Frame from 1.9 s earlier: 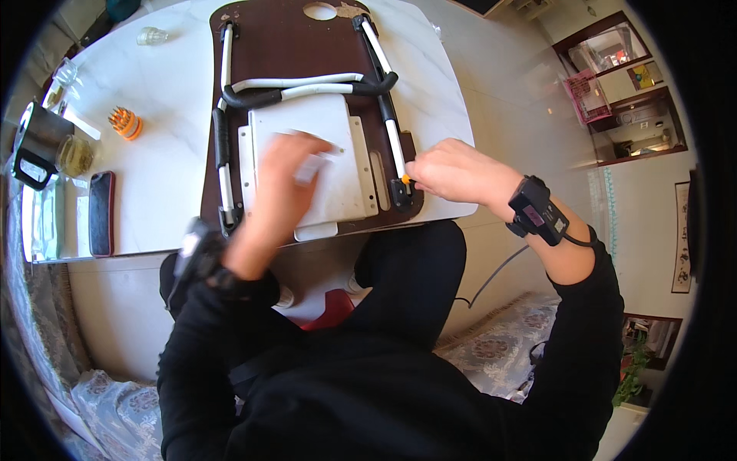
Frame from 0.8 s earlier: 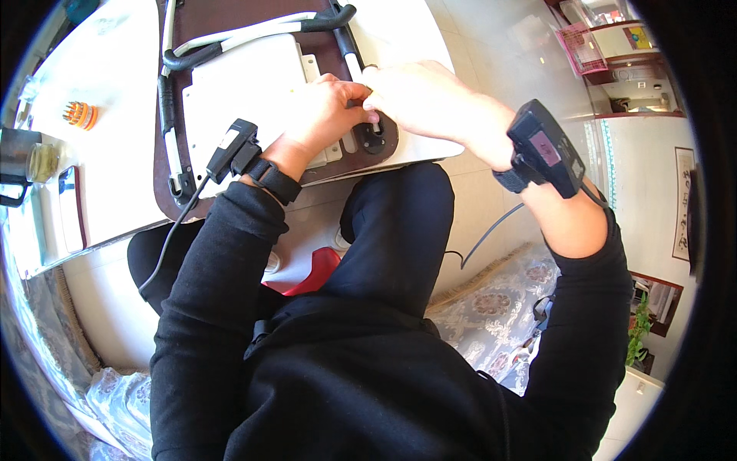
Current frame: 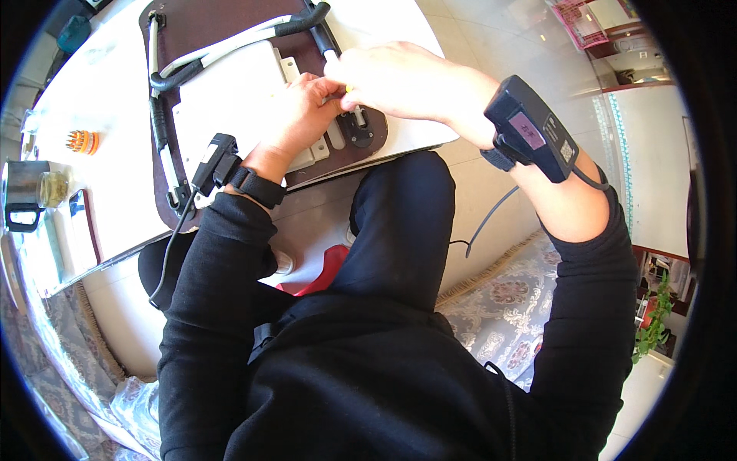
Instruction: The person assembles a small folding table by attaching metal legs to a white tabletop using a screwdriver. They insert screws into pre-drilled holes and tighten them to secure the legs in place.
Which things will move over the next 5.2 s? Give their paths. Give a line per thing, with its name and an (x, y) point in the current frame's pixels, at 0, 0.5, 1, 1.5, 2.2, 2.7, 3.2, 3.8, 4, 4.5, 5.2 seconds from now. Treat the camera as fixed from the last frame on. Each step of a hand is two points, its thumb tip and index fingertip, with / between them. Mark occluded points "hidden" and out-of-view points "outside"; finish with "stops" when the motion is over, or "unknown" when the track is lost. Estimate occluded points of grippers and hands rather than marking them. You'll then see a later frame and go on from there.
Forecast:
yellow and black screwdriver: (348, 89) hidden hidden hidden hidden hidden hidden hidden hidden (377, 91) (392, 94)
left hand: (350, 102)/(345, 91) (353, 105)/(349, 94) (350, 101)/(346, 92) (351, 110)/(345, 98) (337, 104)/(335, 95) (332, 106)/(333, 95) (343, 110)/(339, 102) (337, 104)/(335, 96) (336, 104)/(335, 95) (326, 111)/(329, 101) (331, 131)/(334, 119)
right hand: (340, 92)/(350, 90) (351, 94)/(349, 93) (357, 84)/(348, 84) (361, 92)/(353, 94) (356, 94)/(358, 91) (325, 88)/(330, 80) (339, 101)/(341, 90) (349, 98)/(343, 90) (345, 94)/(341, 87) (382, 72)/(396, 81) (413, 85)/(398, 97)

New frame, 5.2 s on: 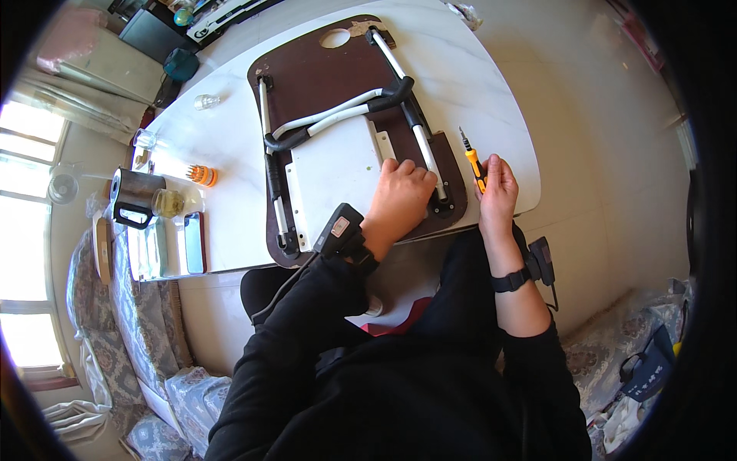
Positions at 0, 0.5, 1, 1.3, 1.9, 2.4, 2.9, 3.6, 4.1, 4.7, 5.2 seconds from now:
yellow and black screwdriver: (474, 164) (466, 159) (466, 160) (465, 159) (465, 158) (465, 159) (461, 159) (465, 158) (476, 159) (431, 142) (420, 169)
left hand: (421, 198)/(423, 188) (420, 196)/(421, 190) (421, 197)/(422, 190) (421, 199)/(420, 191) (422, 198)/(422, 191) (424, 197)/(421, 193) (421, 200)/(421, 191) (426, 193)/(418, 195) (251, 193)/(247, 192) (327, 194)/(329, 183) (377, 213)/(381, 197)
right hand: (492, 155)/(480, 166) (479, 151)/(459, 169) (476, 152)/(458, 170) (476, 151)/(458, 170) (476, 151)/(459, 169) (475, 152)/(459, 171) (472, 151)/(454, 169) (476, 151)/(459, 171) (485, 152)/(468, 170) (422, 141)/(431, 138) (409, 171)/(421, 160)

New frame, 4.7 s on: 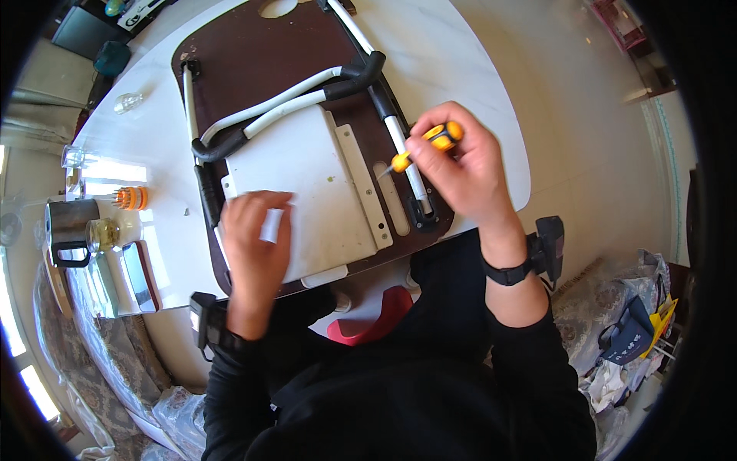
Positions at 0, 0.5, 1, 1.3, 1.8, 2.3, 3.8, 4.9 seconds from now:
yellow and black screwdriver: (421, 148) (403, 181) (389, 189) (389, 188) (390, 172) hidden hidden hidden
left hand: (279, 213)/(280, 200) (345, 231)/(348, 212) (349, 229)/(351, 211) (350, 226)/(351, 208) (385, 184)/(385, 176) (387, 183)/(381, 176) (382, 177)/(373, 165) (362, 172)/(364, 164)
right hand: (410, 147)/(421, 140) (388, 182)/(404, 169) (380, 197)/(388, 179) (391, 199)/(386, 184) (377, 191)/(401, 174) (382, 188)/(377, 181) (367, 186)/(365, 175) (375, 183)/(375, 177)

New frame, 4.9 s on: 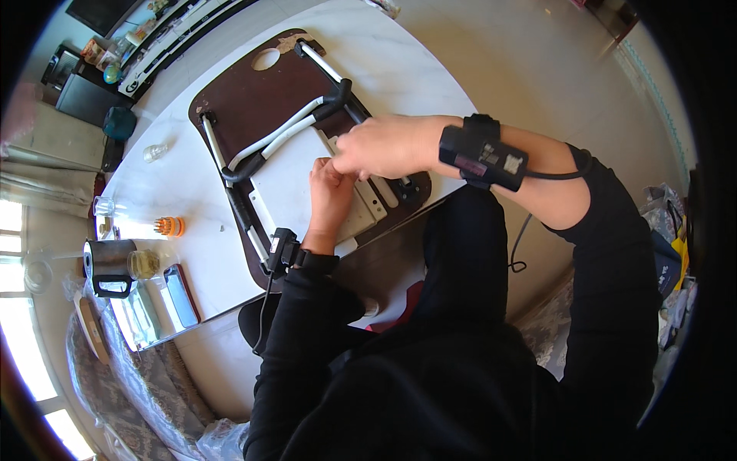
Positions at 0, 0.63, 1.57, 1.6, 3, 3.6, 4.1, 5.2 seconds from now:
yellow and black screwdriver: hidden hidden hidden hidden (353, 161) (404, 162) (417, 151) (406, 191)
left hand: (355, 170)/(355, 164) (358, 172)/(357, 166) (356, 174)/(352, 162) (356, 173)/(352, 162) (354, 179)/(349, 168) (351, 186)/(351, 183) (304, 176)/(297, 179) (348, 191)/(351, 186)
right hand: (360, 168)/(360, 165) (354, 172)/(350, 163) (362, 170)/(355, 163) (362, 170)/(355, 163) (365, 159)/(366, 157) (412, 163)/(409, 156) (424, 151)/(420, 145) (400, 187)/(411, 184)

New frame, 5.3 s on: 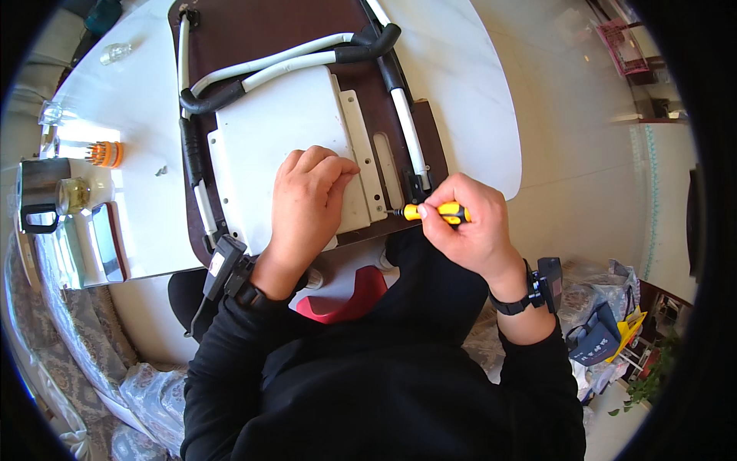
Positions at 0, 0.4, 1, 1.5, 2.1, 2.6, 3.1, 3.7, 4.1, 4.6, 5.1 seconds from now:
yellow and black screwdriver: (428, 212) (418, 220) (398, 205) (393, 202) (388, 197) hidden hidden hidden hidden hidden hidden
left hand: (346, 174)/(351, 170) (345, 179)/(354, 174) (362, 199)/(368, 183) (373, 201)/(374, 193) (384, 199)/(385, 189) (378, 199)/(379, 184) (378, 201)/(378, 190) (374, 192)/(378, 180) (381, 206)/(381, 194) (372, 194)/(375, 177) (376, 202)/(379, 186)
right hand: (422, 204)/(439, 207) (411, 216)/(426, 216) (402, 217)/(409, 201) (377, 204)/(389, 196) (387, 212)/(398, 195) (401, 209)/(400, 208) (396, 215)/(391, 208) (407, 209)/(403, 203) (399, 216)/(392, 213) (407, 213)/(403, 208) (399, 212)/(399, 208)

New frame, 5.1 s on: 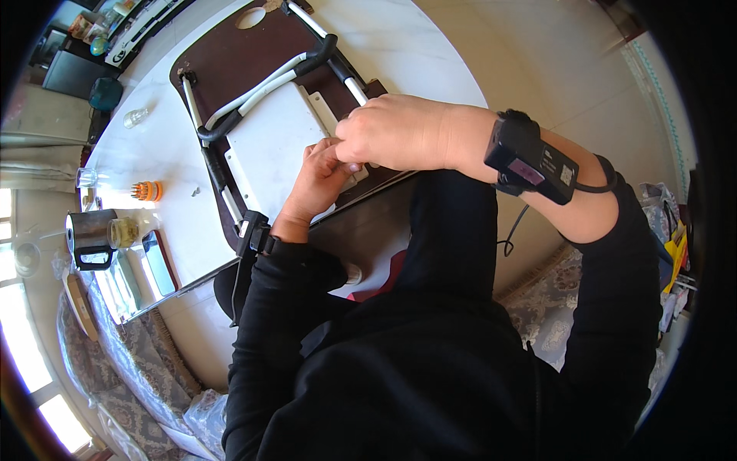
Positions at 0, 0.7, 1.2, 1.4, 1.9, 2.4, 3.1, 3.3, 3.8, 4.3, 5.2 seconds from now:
yellow and black screwdriver: hidden hidden hidden hidden (344, 144) (405, 117) (418, 120) (423, 119) (430, 123) (376, 80) (310, 86)
small metal screw: hidden hidden hidden hidden hidden hidden hidden (254, 154) (204, 196) stops
left hand: (360, 168)/(358, 155) (363, 164)/(359, 151) (366, 170)/(358, 154) (364, 165)/(357, 154) (363, 171)/(355, 155) (355, 174)/(357, 164) (358, 169)/(354, 161) (248, 155)/(246, 159) (194, 198)/(194, 199) (189, 182)/(191, 179) (314, 155)/(313, 137)
right hand: (362, 158)/(363, 157) (367, 158)/(363, 157) (355, 157)/(351, 151) (359, 159)/(359, 153) (355, 158)/(353, 156) (417, 121)/(409, 111) (433, 124)/(427, 114) (438, 122)/(432, 113) (444, 125)/(439, 116) (390, 71)/(388, 64) (314, 89)/(311, 77)

